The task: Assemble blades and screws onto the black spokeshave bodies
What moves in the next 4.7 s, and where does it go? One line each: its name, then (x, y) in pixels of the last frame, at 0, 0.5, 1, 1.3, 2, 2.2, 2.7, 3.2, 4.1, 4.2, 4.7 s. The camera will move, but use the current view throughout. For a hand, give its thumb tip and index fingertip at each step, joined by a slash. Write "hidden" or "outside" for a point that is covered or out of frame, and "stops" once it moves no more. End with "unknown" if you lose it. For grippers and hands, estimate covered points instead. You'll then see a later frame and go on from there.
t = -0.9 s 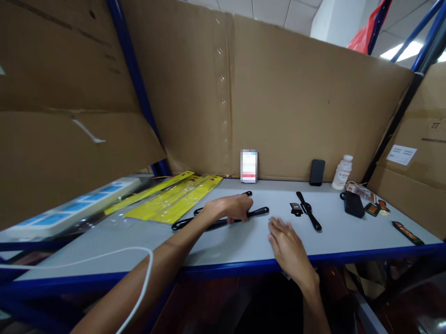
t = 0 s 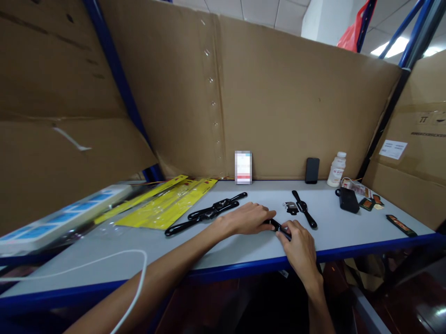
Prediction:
left hand: (274, 228)/(267, 225) (276, 231)/(274, 231) (276, 231)/(269, 230) (277, 232)/(267, 231) (268, 215)/(268, 215) (273, 218)/(270, 219) (274, 221)/(270, 224) (272, 221)/(265, 226) (273, 219)/(270, 221) (273, 219)/(267, 220) (270, 219)/(271, 222)
right hand: (282, 231)/(280, 231) (290, 228)/(288, 222) (290, 228)/(287, 223) (289, 228)/(287, 223) (281, 234)/(281, 226) stops

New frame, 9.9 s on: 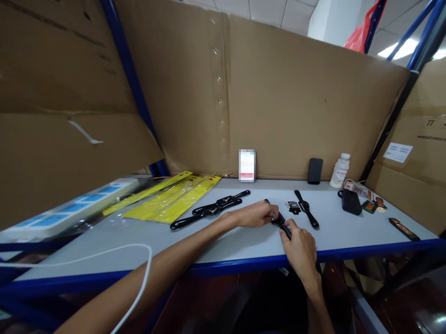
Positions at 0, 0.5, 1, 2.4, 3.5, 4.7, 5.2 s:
black spokeshave body: (279, 219) (279, 220) (282, 216) (281, 214) (324, 209) (314, 208) (314, 208)
black spokeshave body: (210, 211) (210, 211) (210, 211) (210, 211) (210, 211) (212, 213) (238, 225)
steel blade with black cap plate: hidden hidden (273, 219) (268, 221) (271, 216) (277, 205) (277, 205)
left hand: (269, 218)/(276, 221) (275, 218)/(278, 221) (271, 213)/(273, 215) (264, 203)/(265, 205) (276, 217)/(269, 209) (231, 205)/(233, 208) (246, 230)/(251, 232)
right hand: (284, 230)/(285, 226) (284, 231)/(285, 227) (288, 227)/(291, 220) (288, 231)/(288, 220) (331, 222)/(325, 219) unknown

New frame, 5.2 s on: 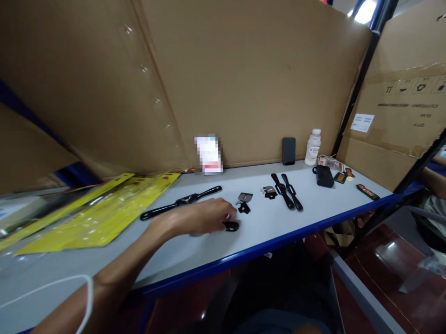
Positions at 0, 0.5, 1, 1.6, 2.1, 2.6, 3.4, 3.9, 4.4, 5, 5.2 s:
black spokeshave body: (202, 225) (249, 205) (253, 200) (249, 209) (250, 211) stops
left hand: (219, 226)/(225, 226) (254, 212)/(264, 215) (250, 197)/(247, 198) (247, 212)/(242, 214) (248, 211)/(241, 216) (244, 205)/(247, 203) (248, 208)/(244, 212) (246, 210)/(247, 214) (247, 210)/(246, 215) (247, 210)/(249, 213) (246, 207)/(251, 208)

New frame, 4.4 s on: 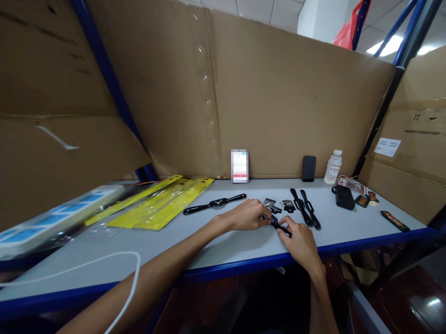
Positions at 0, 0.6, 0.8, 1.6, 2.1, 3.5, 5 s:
black spokeshave body: (273, 221) (274, 221) (274, 221) (273, 220) (274, 220) (275, 220) (301, 207)
small steel blade: hidden hidden hidden hidden hidden (270, 218) (279, 215)
left hand: (267, 220)/(265, 226) (267, 220)/(267, 224) (266, 217)/(270, 220) (267, 218)/(263, 220) (266, 218)/(268, 218) (271, 219)/(267, 220) (267, 215)/(274, 209)
right hand: (281, 229)/(279, 226) (281, 229)/(280, 226) (281, 229)/(280, 226) (282, 229)/(280, 226) (281, 229)/(279, 225) (282, 230)/(280, 224) (307, 217)/(307, 215)

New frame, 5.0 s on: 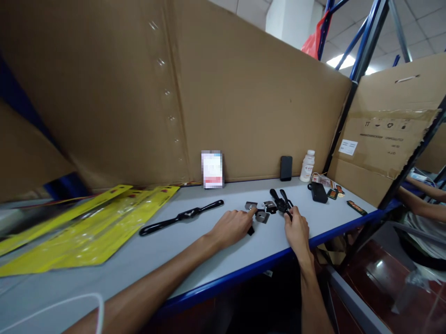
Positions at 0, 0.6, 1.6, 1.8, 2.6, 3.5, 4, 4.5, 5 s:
black spokeshave body: (189, 214) (189, 214) (184, 215) (190, 218) (256, 228) stops
small steel blade: (261, 216) (261, 216) (261, 214) (267, 209) stops
left hand: (249, 219)/(255, 211) (249, 220)/(252, 219) (197, 216)/(201, 212) (201, 215)/(201, 213) (253, 233)/(256, 224) (248, 223)/(245, 227) (249, 227)/(240, 235) (250, 225)/(244, 232) (242, 225)/(244, 230)
right hand: (289, 215)/(288, 213) (281, 219)/(282, 214) (246, 234)/(242, 229) (250, 226)/(248, 210) (269, 232)/(263, 227) (261, 232)/(262, 229) (262, 231)/(262, 228) stops

